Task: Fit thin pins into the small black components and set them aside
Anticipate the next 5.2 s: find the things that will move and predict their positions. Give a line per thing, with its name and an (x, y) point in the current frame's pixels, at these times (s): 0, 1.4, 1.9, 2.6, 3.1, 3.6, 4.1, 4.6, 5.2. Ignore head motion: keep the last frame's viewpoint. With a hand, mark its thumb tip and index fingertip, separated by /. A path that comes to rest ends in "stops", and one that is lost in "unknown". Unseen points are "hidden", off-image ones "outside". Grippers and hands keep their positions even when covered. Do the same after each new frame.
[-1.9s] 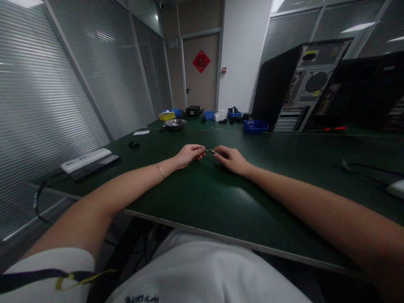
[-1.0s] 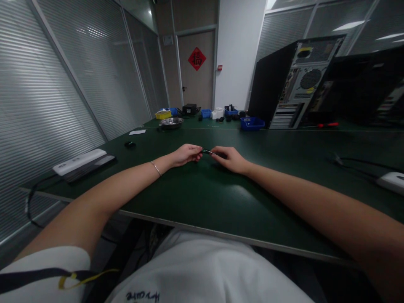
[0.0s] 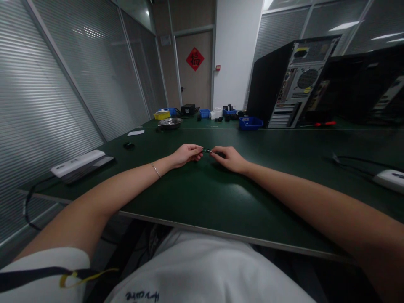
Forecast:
left hand: (203, 150)/(204, 152) (200, 145)/(197, 143) (200, 143)/(204, 144) (206, 152)/(209, 148) (206, 153)/(211, 151) (205, 151)/(209, 149) (205, 157)/(207, 153) (202, 158)/(207, 154) (200, 160)/(206, 156)

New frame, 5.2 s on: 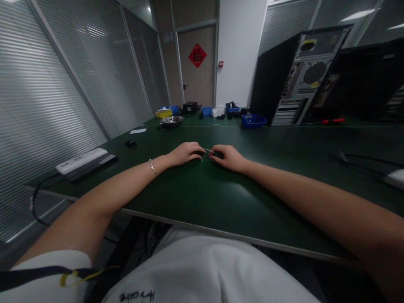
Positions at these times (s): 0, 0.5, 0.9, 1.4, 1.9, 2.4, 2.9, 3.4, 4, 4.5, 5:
small black-handled screwdriver: (215, 153) (210, 160) (211, 159) (214, 148) (214, 147) (214, 148) (217, 146) (213, 150) stops
small black component with green circuit board: (198, 152) (196, 150) (197, 150) (201, 152) (201, 152) (202, 152) (201, 150) (155, 124) (167, 129) (200, 147) (200, 147)
left hand: (201, 158)/(206, 154) (201, 155)/(206, 150) (202, 154)/(206, 149) (205, 158)/(210, 153) (207, 158)/(210, 153) (208, 157)/(212, 150) (207, 153)/(211, 149) (157, 124)/(159, 123) (169, 127)/(169, 126) (203, 153)/(204, 146) (203, 152)/(204, 145)
right hand: (212, 159)/(209, 157) (211, 164)/(200, 160) (210, 163)/(204, 161) (210, 153)/(209, 153) (210, 152)/(209, 151) (210, 153)/(209, 150) (211, 150)/(209, 148) (209, 154)/(207, 154) (210, 154)/(209, 149) stops

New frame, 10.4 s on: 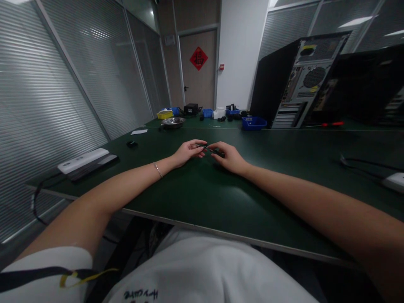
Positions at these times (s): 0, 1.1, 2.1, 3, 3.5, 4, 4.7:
small black component with green circuit board: (201, 146) (203, 151) (124, 127) (202, 146) (203, 148) (203, 151) (202, 152)
left hand: (203, 149)/(206, 143) (202, 151)/(207, 148) (124, 127)/(123, 125) (201, 147)/(204, 144) (203, 150)/(206, 146) stops

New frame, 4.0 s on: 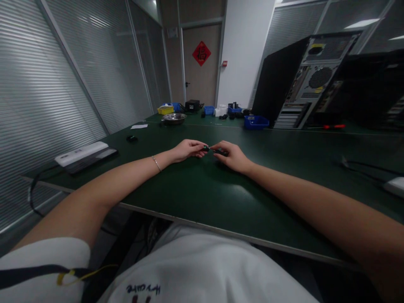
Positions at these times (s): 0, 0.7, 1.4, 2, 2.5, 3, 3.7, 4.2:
left hand: (204, 147)/(208, 147) (203, 147)/(208, 146) (203, 145)/(203, 143) (203, 142)/(200, 146) (205, 147)/(210, 142) (205, 144)/(207, 146) (206, 147)/(211, 147) (204, 147)/(209, 148)

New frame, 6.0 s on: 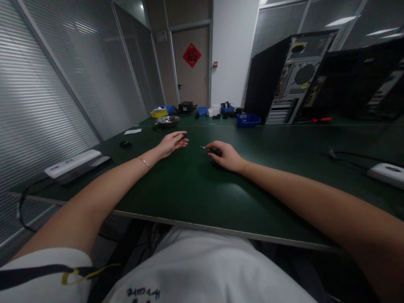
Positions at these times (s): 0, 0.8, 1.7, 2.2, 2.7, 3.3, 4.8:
small black component with green circuit board: (181, 138) (200, 150) (199, 151) (200, 152) (202, 153) (200, 153) (200, 150)
left hand: (182, 136)/(186, 134) (199, 149)/(205, 148) (199, 150)/(204, 149) (199, 151)/(206, 151) (200, 154)/(209, 149) (199, 153)/(207, 150) (199, 150)/(203, 147)

